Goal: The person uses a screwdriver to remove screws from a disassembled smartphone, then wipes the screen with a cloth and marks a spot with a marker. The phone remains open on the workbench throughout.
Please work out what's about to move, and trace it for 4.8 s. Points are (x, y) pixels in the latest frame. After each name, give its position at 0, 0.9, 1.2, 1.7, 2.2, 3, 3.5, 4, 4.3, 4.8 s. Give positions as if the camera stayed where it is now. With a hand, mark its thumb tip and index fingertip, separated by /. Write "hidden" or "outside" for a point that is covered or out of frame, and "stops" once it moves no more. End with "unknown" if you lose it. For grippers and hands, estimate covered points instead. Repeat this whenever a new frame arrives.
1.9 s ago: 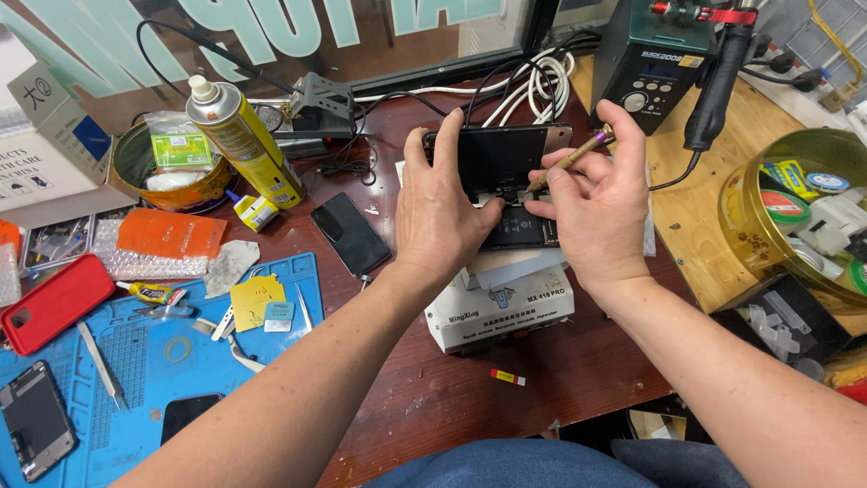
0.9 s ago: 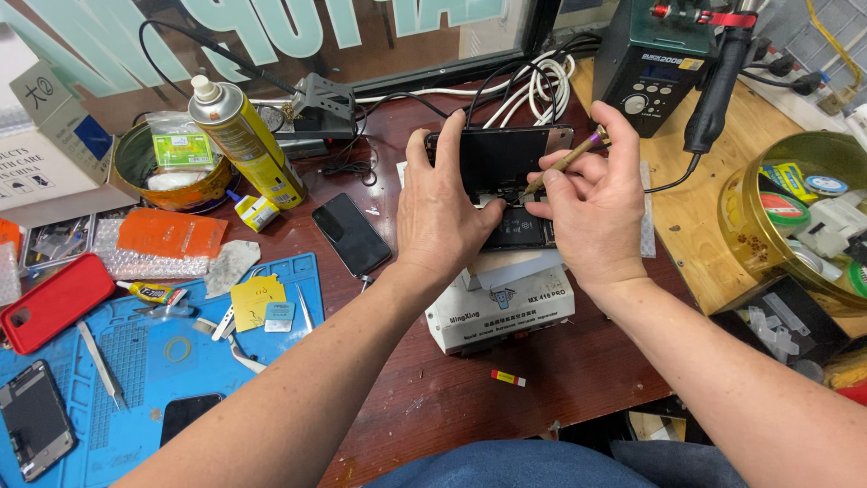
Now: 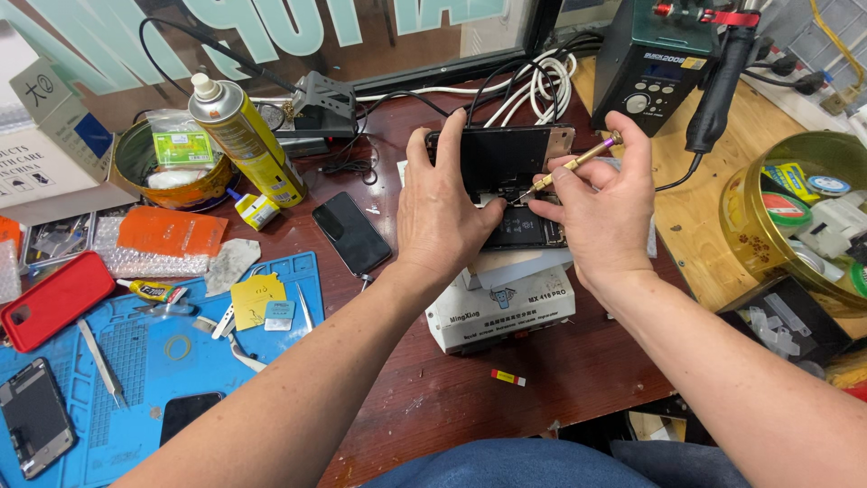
gold precision screwdriver with purple band: (566, 168) (577, 168) (600, 114) (535, 78) (531, 80) (533, 83) (538, 83) (575, 156) (570, 165) (565, 166)
left hand: (497, 207)/(458, 109) (498, 210)/(459, 111) (489, 163)/(460, 115) (479, 132)/(464, 125) (480, 133)/(473, 137) (480, 135)/(473, 141) (482, 136)/(470, 134) (483, 190)/(467, 119) (484, 200)/(466, 115) (487, 199)/(467, 114)
right hand: (558, 171)/(604, 117) (566, 166)/(618, 119) (596, 109)/(661, 54) (526, 74)/(578, 13) (523, 76)/(572, 15) (527, 77)/(573, 16) (530, 78)/(578, 18) (563, 164)/(612, 96) (556, 172)/(603, 109) (552, 175)/(598, 110)

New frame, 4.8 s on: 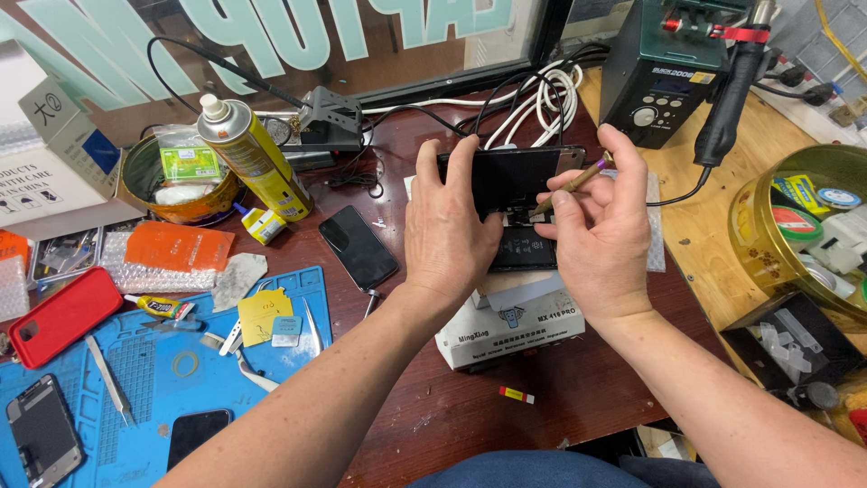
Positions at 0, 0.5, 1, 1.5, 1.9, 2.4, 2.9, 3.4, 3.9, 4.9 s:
gold precision screwdriver with purple band: (569, 187) (568, 188) (539, 189) (539, 180) (534, 191) (532, 190) (532, 180) (537, 191) (594, 167) (532, 252)
opened smartphone with hinged screen: (512, 209) (514, 210) (507, 212) (505, 212) (507, 214) (502, 215) (496, 218) (498, 217) stops
left hand: (490, 220)/(469, 136) (491, 220)/(470, 139) (491, 222)/(466, 139) (489, 213)/(466, 139) (484, 208)/(467, 142) (459, 184)/(468, 144) (446, 182)/(469, 151) stops
right hand: (556, 196)/(602, 131) (553, 196)/(595, 131) (527, 205)/(542, 147) (520, 195)/(533, 142) (537, 189)/(529, 141) (523, 189)/(526, 150) (510, 199)/(527, 147) (525, 197)/(542, 152) (598, 169)/(630, 106) (525, 260)/(518, 234)

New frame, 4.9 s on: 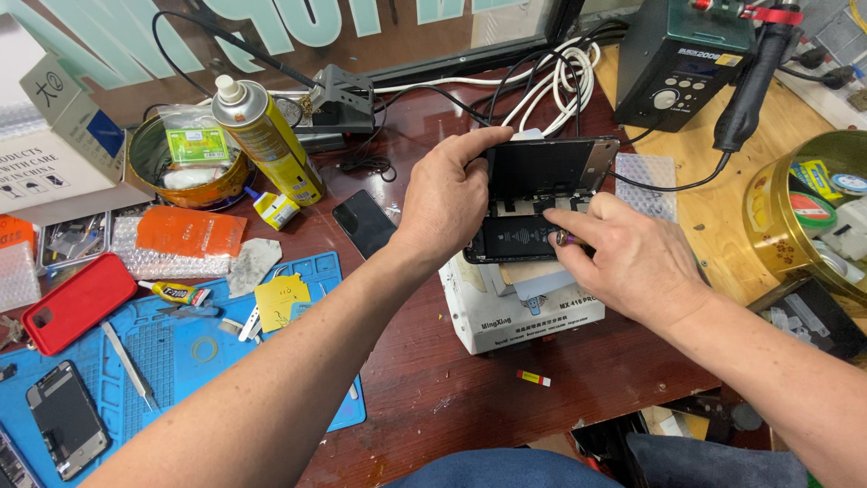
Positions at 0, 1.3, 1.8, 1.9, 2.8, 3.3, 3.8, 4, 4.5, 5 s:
gold precision screwdriver with purple band: (565, 237) (521, 97) (542, 112) (535, 113) (522, 96) (544, 49) (542, 68) stops
left hand: (478, 163)/(505, 132) (500, 160)/(500, 168) (501, 161)/(501, 169) (502, 160)/(502, 168) (498, 156)/(501, 167) (497, 146)/(489, 137) (500, 144)/(494, 145) (502, 143)/(495, 151) stops
right hand: (558, 245)/(550, 219) (498, 143)/(518, 133) (522, 144)/(520, 138) (522, 145)/(518, 137) (515, 90)/(522, 39) (545, 40)/outside (534, 62)/outside (535, 66)/outside stops

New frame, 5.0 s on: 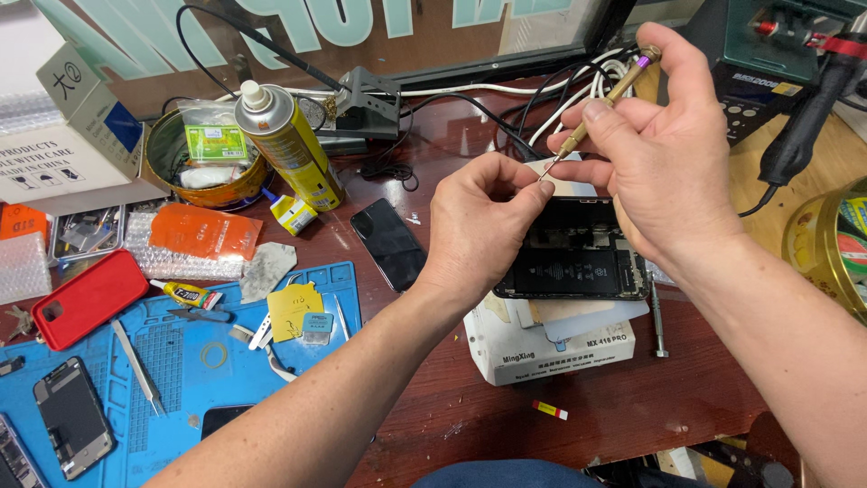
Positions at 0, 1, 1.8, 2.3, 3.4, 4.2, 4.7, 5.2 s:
gold precision screwdriver with purple band: (597, 111) (669, 193) (653, 200) (644, 204) (646, 205) (634, 206) (614, 223) (593, 228)
opened smartphone with hinged screen: (566, 247) (574, 227) (578, 227) (577, 228) (579, 232) (575, 233) (572, 238) (560, 241)
left hand: (547, 182)/(537, 192) (530, 193)/(531, 167) (530, 195)/(532, 170) (531, 193)/(533, 169) (529, 196)/(534, 170) (528, 198)/(534, 169) (521, 202)/(524, 177) (514, 206)/(518, 182)
right hand: (593, 106)/(641, 29) (661, 196)/(747, 135) (644, 201)/(705, 156) (639, 203)/(696, 158) (635, 204)/(695, 153) (614, 215)/(654, 159) (613, 188)/(625, 176) (596, 206)/(607, 179)

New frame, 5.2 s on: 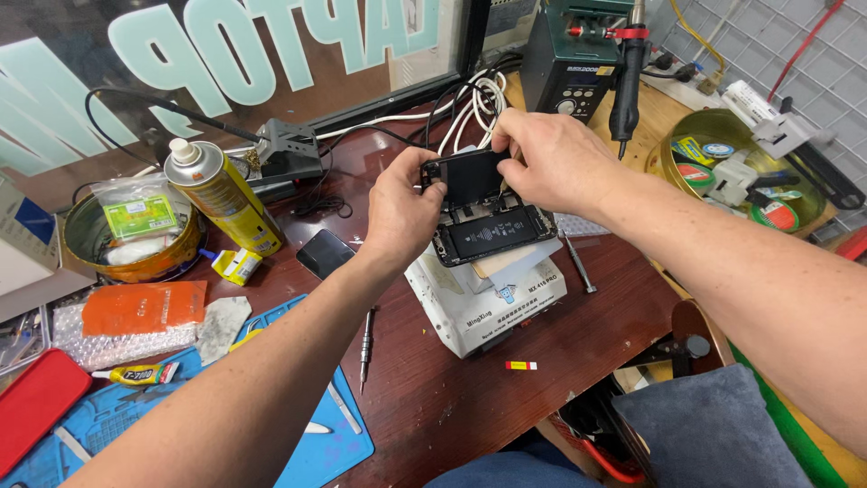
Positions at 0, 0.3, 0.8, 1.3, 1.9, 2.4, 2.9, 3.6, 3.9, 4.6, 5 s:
gold precision screwdriver with purple band: (504, 184) (510, 183) (510, 182) (506, 179) (508, 161) (539, 150) (562, 137) (529, 121) (516, 123) (562, 170) (557, 172)
opened smartphone with hinged screen: (485, 206) (489, 203) (490, 203) (491, 201) (488, 199) (492, 198) (493, 196) stops
left hand: (440, 187)/(438, 167) (441, 185)/(441, 166) (445, 185)/(441, 164) (444, 185)/(440, 164) (443, 182)/(441, 161) (444, 179)/(441, 156) (452, 176)/(446, 157) (474, 172)/(457, 151) (467, 167)/(456, 170) stops
right hand: (501, 166)/(503, 144) (511, 169)/(509, 152) (504, 169)/(506, 152) (502, 168)/(498, 154) (507, 167)/(507, 135) (536, 151)/(558, 93) (564, 125)/(592, 86) (530, 112)/(556, 71) (515, 115)/(544, 72) (554, 162)/(569, 159) (545, 167)/(559, 163)

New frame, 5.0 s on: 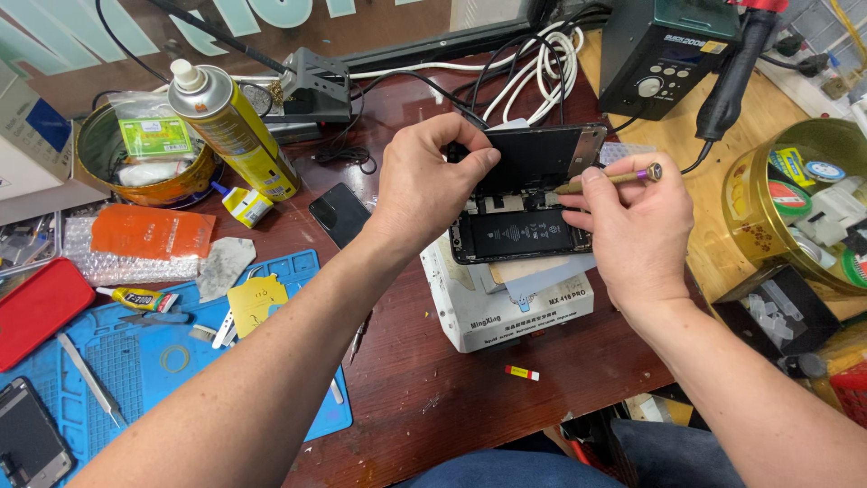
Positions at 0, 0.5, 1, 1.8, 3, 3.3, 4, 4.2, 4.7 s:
gold precision screwdriver with purple band: (603, 182) (602, 183) (603, 183) (604, 183) (561, 86) (548, 94) (547, 95) (550, 96) (564, 102)
right hand: (589, 172)/(608, 170) (591, 174)/(610, 170) (592, 173)/(609, 171) (594, 174)/(613, 171) (548, 86)/(625, 8) (531, 94)/(601, 15) (530, 96)/(599, 18) (533, 95)/(602, 25) (551, 100)/(622, 37)

